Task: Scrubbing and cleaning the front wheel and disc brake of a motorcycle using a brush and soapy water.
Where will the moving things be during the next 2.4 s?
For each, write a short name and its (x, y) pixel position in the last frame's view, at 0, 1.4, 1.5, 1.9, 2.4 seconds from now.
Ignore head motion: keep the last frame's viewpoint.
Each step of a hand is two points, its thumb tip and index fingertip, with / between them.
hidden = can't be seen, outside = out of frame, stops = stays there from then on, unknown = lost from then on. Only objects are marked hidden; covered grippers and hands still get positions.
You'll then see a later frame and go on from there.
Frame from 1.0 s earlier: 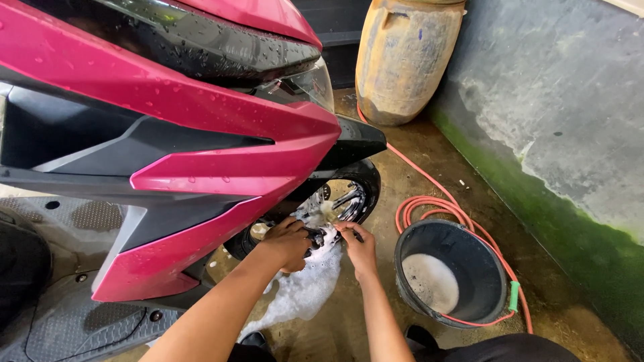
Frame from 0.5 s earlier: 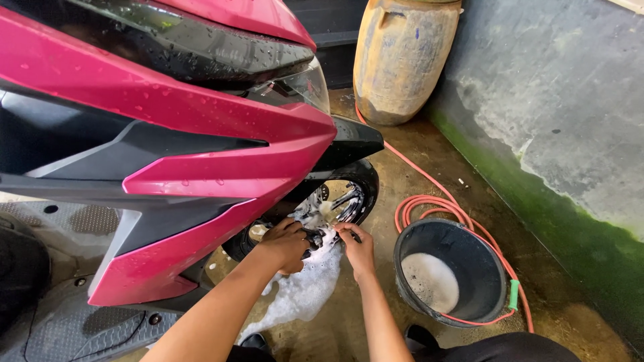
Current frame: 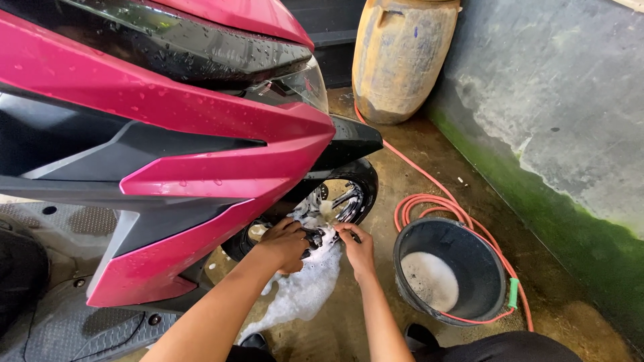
small black-handled scrub brush: (349, 233) (347, 232) (348, 236) (342, 236) (331, 241)
right hand: (339, 233)/(335, 228) (336, 229)/(332, 225) (338, 234)/(335, 228) (331, 238)/(325, 230) (321, 242)/(314, 237)

